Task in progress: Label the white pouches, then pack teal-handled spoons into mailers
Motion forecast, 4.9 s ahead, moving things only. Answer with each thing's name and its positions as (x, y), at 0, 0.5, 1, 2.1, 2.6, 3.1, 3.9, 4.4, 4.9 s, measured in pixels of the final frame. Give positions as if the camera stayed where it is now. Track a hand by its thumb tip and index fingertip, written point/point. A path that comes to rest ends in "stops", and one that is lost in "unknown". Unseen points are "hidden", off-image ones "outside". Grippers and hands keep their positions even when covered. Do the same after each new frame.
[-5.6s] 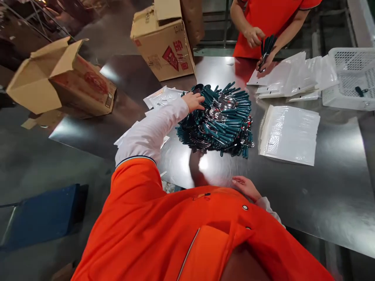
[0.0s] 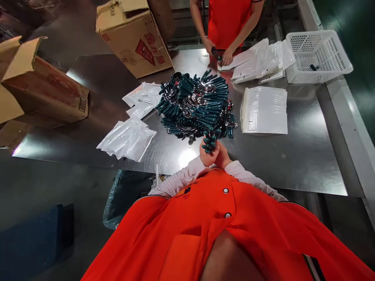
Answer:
bunch of teal-handled spoons: (209, 144) (201, 137) (209, 152) (213, 156) (212, 155) (213, 156) (205, 146) (197, 137) hidden
white bubble mailer: (266, 112) (266, 112) (273, 129) (239, 151) (241, 154) (243, 146) (228, 162) (202, 154) (208, 161)
left hand: (222, 141)/(218, 135) (210, 142)/(208, 146) (211, 158)/(211, 154) (213, 156)/(212, 156) (210, 159)/(209, 154) (212, 153)/(212, 148) (214, 144)/(213, 141) unknown

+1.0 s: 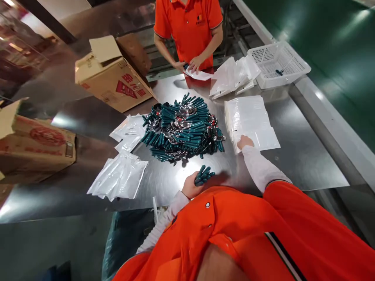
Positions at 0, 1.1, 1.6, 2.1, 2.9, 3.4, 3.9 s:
bunch of teal-handled spoons: (202, 176) (209, 177) (208, 176) (209, 176) (196, 171) (185, 167) hidden
white bubble mailer: (257, 140) (230, 170) (233, 173) (231, 166) (217, 194) (184, 198) (196, 198)
left hand: (205, 183)/(205, 178) (209, 177)/(208, 176) (206, 180)/(205, 174) (207, 173)/(206, 168) (205, 167)/(204, 164) unknown
right hand: (240, 143)/(239, 143) (216, 171)/(216, 170) (216, 172)/(215, 172) (211, 169)/(209, 169) (210, 183)/(206, 175) (187, 186)/(184, 171) unknown

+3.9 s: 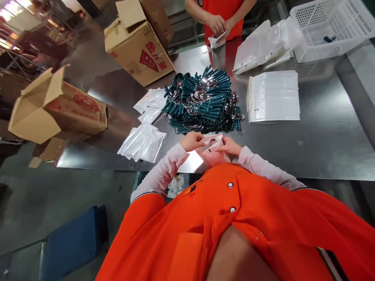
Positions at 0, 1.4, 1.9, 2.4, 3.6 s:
white bubble mailer: (213, 152) (213, 156) (214, 150) (217, 150) (195, 146)
left hand: (206, 144)/(204, 144) (213, 139)/(213, 141) (186, 135)/(184, 133) (205, 140)/(204, 141) (186, 153)/(185, 152)

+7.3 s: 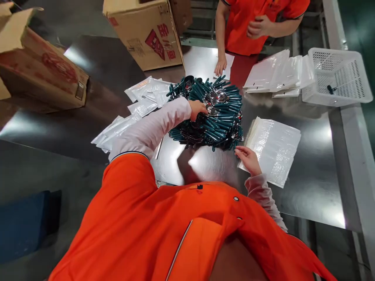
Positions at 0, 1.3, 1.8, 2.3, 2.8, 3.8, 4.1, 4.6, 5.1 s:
bunch of teal-handled spoons: (210, 112) (211, 116) (198, 95) (200, 135) (198, 153) (210, 159) (204, 157) (201, 160) (202, 162)
left hand: (196, 123)/(209, 115) (203, 128)/(211, 120) (207, 92)/(202, 93) (206, 129)/(198, 132) (217, 156)/(208, 160) (221, 163)/(219, 158) (215, 154)/(214, 149) (203, 148)/(206, 153) unknown
right hand: (235, 150)/(235, 148) (213, 139)/(215, 129) (215, 137)/(217, 129) (225, 138)/(213, 138) (199, 177)/(205, 153) (212, 182)/(210, 173) (219, 170)/(216, 165) (212, 179)/(209, 176) (241, 150)/(235, 142)

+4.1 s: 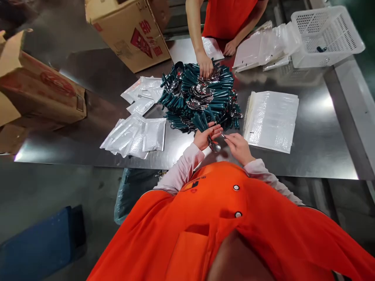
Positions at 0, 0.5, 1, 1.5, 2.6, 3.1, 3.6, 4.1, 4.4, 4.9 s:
bunch of teal-handled spoons: (206, 132) (204, 137) (206, 137) (208, 138) (209, 126) (218, 131) (215, 141) (212, 153) (199, 139) (199, 135)
few teal-handled spoons: hidden hidden (237, 118) (234, 121) (243, 122) (228, 131) (225, 141) (220, 144) hidden hidden
left hand: (216, 126)/(214, 123) (203, 124)/(208, 130) unknown
right hand: (223, 140)/(220, 139) (218, 153)/(214, 152) (241, 125)/(234, 119) (235, 124)/(231, 124) (241, 112)/(241, 112) (233, 127)/(230, 125) (241, 138)/(233, 139) (232, 140)/(220, 135) (226, 113)/(227, 112) (231, 126)/(232, 128)

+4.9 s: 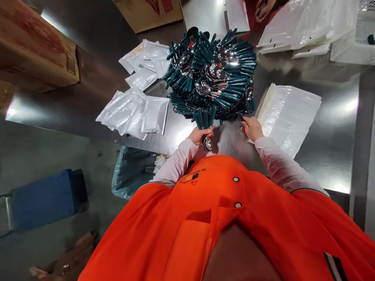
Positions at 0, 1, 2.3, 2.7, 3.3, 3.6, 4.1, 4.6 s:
bunch of teal-handled spoons: (205, 127) (235, 140) (216, 142) (215, 141) (215, 141) (218, 141) hidden hidden
white bubble mailer: (289, 123) (289, 123) (275, 147) (268, 151) (248, 141) (249, 135) (244, 140) (237, 143)
left hand: (217, 131)/(214, 126) (233, 149)/(235, 138) (222, 143)/(217, 139) unknown
right hand: (241, 122)/(241, 124) (222, 138)/(230, 121) (254, 152)/(256, 142) (248, 147)/(248, 144) (229, 141)/(227, 138) (226, 140)/(225, 138) (222, 140)/(224, 131) (209, 136)/(210, 127)

